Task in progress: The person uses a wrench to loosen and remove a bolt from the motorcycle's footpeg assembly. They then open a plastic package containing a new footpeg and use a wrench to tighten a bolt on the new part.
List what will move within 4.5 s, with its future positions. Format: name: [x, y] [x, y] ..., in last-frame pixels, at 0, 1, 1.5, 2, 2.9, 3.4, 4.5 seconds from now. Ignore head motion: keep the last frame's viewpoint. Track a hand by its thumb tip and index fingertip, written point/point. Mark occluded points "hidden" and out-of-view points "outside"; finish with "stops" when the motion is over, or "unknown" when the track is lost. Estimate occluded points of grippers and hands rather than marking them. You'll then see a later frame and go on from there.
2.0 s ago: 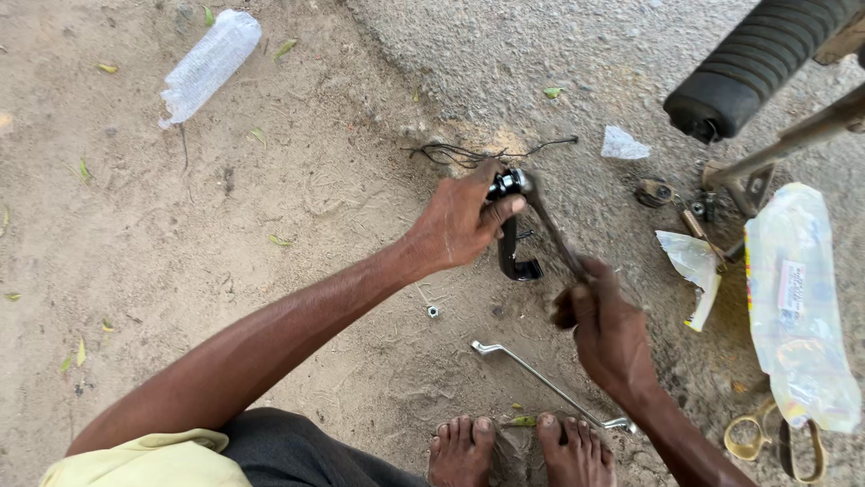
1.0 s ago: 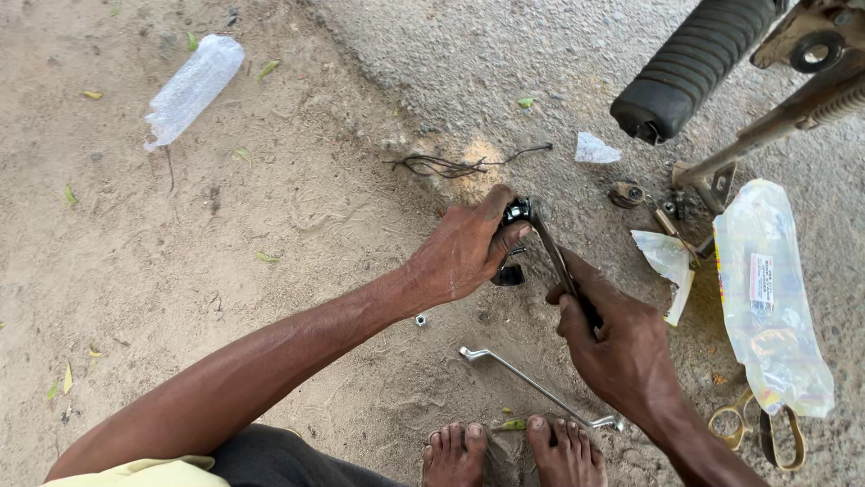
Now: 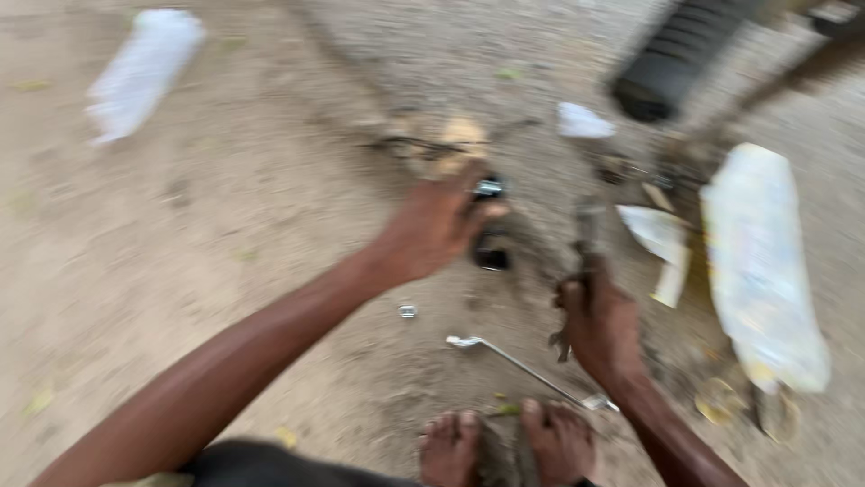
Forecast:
black motorcycle side stand: [484, 241] [422, 278] [406, 299] [422, 289] [468, 230] [481, 210] [455, 220]
steel combination wrench: [578, 277] [609, 307] stops
chrome offset ring spanner: [532, 372] [532, 372] [520, 369] [578, 296] [549, 315] [544, 315] [537, 254]
shiny silver bolt: [488, 187] [467, 196] [467, 208] [463, 204] [480, 221] [491, 200] [486, 126]
left hand: [513, 203]/[498, 162] [473, 210]/[467, 205] [468, 219]/[468, 219] [460, 215]/[467, 217] [486, 241]/[487, 212] [495, 220]/[493, 202] [491, 160]/[468, 92]
right hand: [574, 281]/[576, 245] [672, 313]/[667, 306] [512, 374]/[517, 350] [567, 324]/[572, 286] [535, 333]/[537, 283] [526, 325]/[541, 272] [516, 315]/[535, 256]

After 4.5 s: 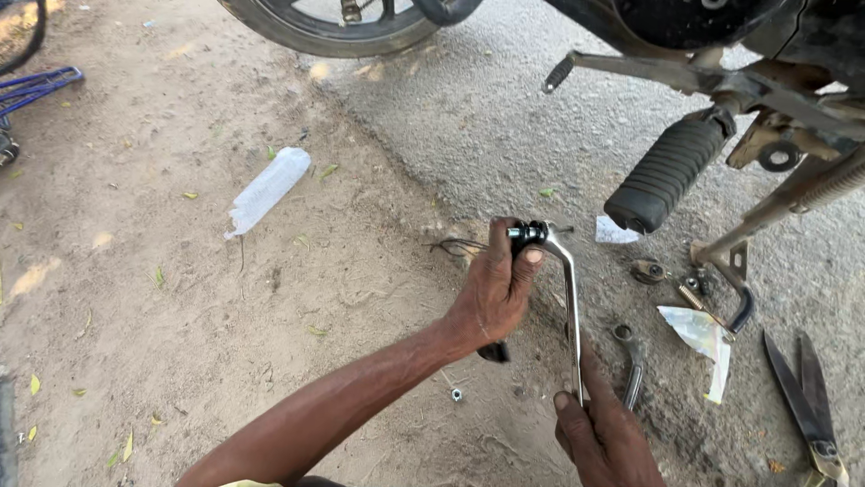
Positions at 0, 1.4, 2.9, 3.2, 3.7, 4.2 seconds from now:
black motorcycle side stand: [503, 304] [493, 399] [463, 395] [490, 398] [485, 390] [497, 382]
chrome offset ring spanner: [574, 338] [637, 348] [717, 353] [602, 382] [625, 374] [621, 368]
shiny silver bolt: [528, 233] [555, 313] [543, 322] [569, 324] hidden hidden
left hand: [532, 258]/[514, 209] [542, 306]/[549, 335] [529, 316]/[538, 334] [556, 303]/[574, 315] [577, 334]/[581, 347] [587, 322]/[572, 309]
right hand: [559, 399]/[577, 345] [636, 378]/[622, 348] [721, 369]/[686, 367] [610, 402]/[593, 432] [635, 339]/[623, 358] [639, 312]/[646, 323]

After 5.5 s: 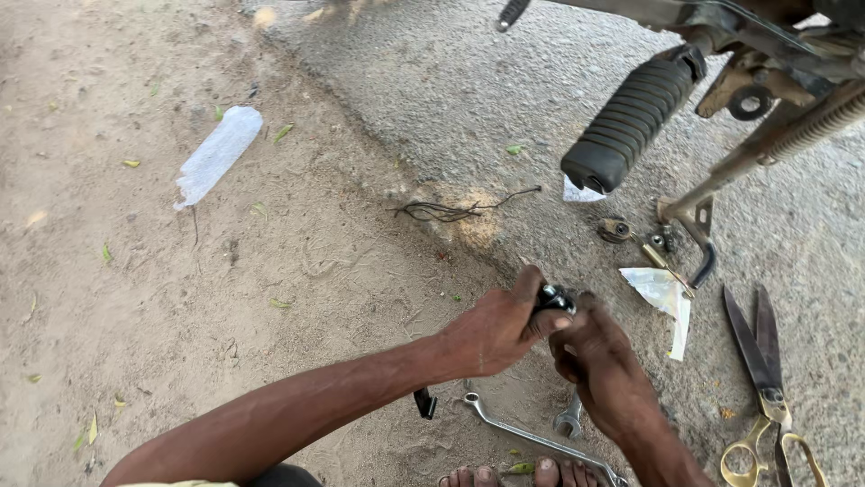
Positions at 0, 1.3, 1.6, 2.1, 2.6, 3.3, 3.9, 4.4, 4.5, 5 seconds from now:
black motorcycle side stand: [466, 363] [466, 369] [464, 369] [460, 369] [481, 382] [634, 357] [629, 335] stops
shiny silver bolt: [560, 299] [558, 320] [559, 322] [558, 318] hidden hidden hidden [741, 389] stops
left hand: [560, 320]/[544, 292] [549, 334]/[553, 304] [547, 335]/[546, 301] [545, 332]/[531, 304] [508, 283]/[531, 317] [476, 247]/[484, 264] [451, 298]/[451, 298] [581, 243]/[569, 234] [595, 227]/[595, 206] [584, 253]/[609, 223]
right hand: [577, 325]/[564, 324] [572, 326]/[553, 319] [577, 319]/[551, 318] [550, 347]/[576, 305] [569, 356]/[554, 347] [620, 371]/[629, 381] [672, 332]/[663, 313] [698, 254]/[675, 242] [662, 236]/[646, 225] [654, 248]/[633, 236]

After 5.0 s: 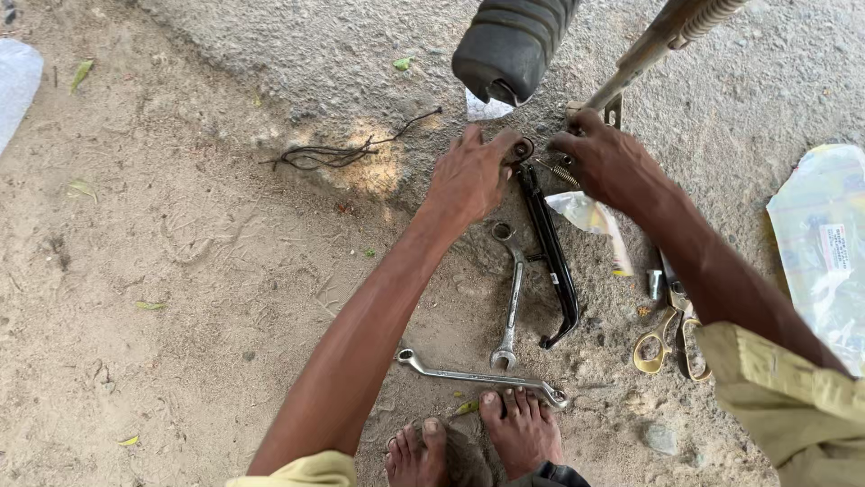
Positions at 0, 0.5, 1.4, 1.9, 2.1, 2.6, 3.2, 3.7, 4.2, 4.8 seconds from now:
black motorcycle side stand: [553, 252] [547, 246] [518, 277] [520, 273] [519, 276] [516, 280] [505, 268] [517, 269] [506, 279] [476, 277]
torn strip of plastic packaging: [588, 216] [588, 216] [588, 216] [588, 216] [588, 216] [588, 216] [588, 216] [588, 216] [588, 216] [668, 239]
left hand: [498, 174]/[519, 136] [472, 208]/[475, 193] [485, 204]/[493, 182] [493, 213]/[487, 179] [493, 213]/[487, 179] [472, 209]/[479, 177] [459, 206]/[477, 179] [466, 203]/[477, 186] [464, 204]/[475, 212] [461, 212]/[456, 213]
right hand: [566, 157]/[544, 147] [545, 279]/[572, 265] [527, 300]/[518, 277] [535, 299]/[510, 291] [534, 301]/[508, 302] [516, 308]/[515, 294] [504, 308]/[516, 286] [522, 295]/[505, 289] [537, 274]/[520, 274] [572, 201]/[579, 196]

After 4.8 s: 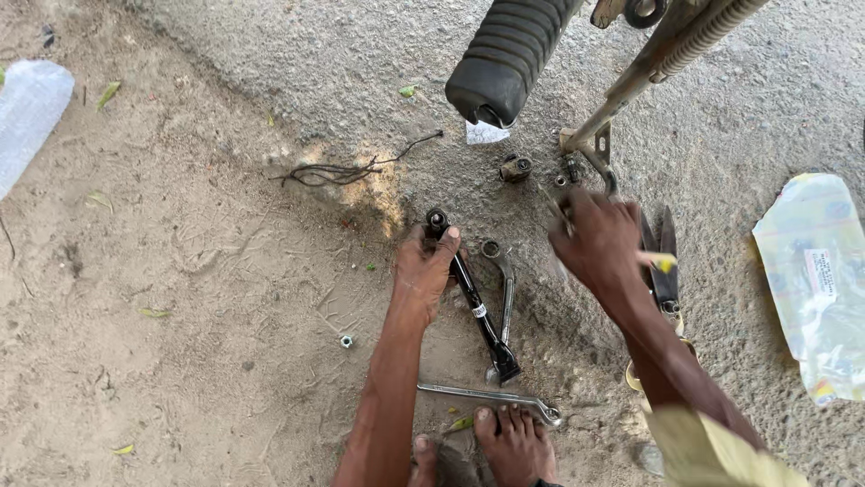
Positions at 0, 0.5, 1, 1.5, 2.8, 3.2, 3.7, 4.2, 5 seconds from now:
black motorcycle side stand: [470, 294] [465, 301] [438, 312] stops
torn strip of plastic packaging: [651, 260] [627, 354] stops
grimy round metal fitting: [515, 169] [515, 169] [515, 169] [493, 171] [280, 225] [346, 236] [380, 266] [308, 272] [115, 411]
brass-coloured coil spring: [558, 212] [601, 310] [601, 310] [601, 310] [601, 310] [601, 310] [601, 310] [601, 310] hidden
dark worn bolt: [573, 169] [573, 169] [561, 203] [550, 236] [484, 232] [438, 254] [380, 283] [306, 288] [171, 402]
small dull hex nut: [560, 180] [560, 180] [560, 180] [560, 180] hidden [475, 232] [406, 255] [329, 280] hidden
left hand: [458, 232]/[454, 232] [469, 244]/[458, 233] [491, 218]/[471, 193] [490, 185]/[490, 160] [270, 238]/[288, 220] [309, 232]/[349, 216] [366, 244]/[382, 242] [274, 267]/[294, 246] [148, 403]/[128, 385]
right hand: [565, 224]/[573, 220] [599, 229]/[595, 226] [550, 194]/[553, 189] [532, 234]/[526, 220] [475, 242]/[473, 231] [477, 227]/[484, 233] [700, 257]/[662, 244] [789, 343]/outside [415, 337]/[390, 314]

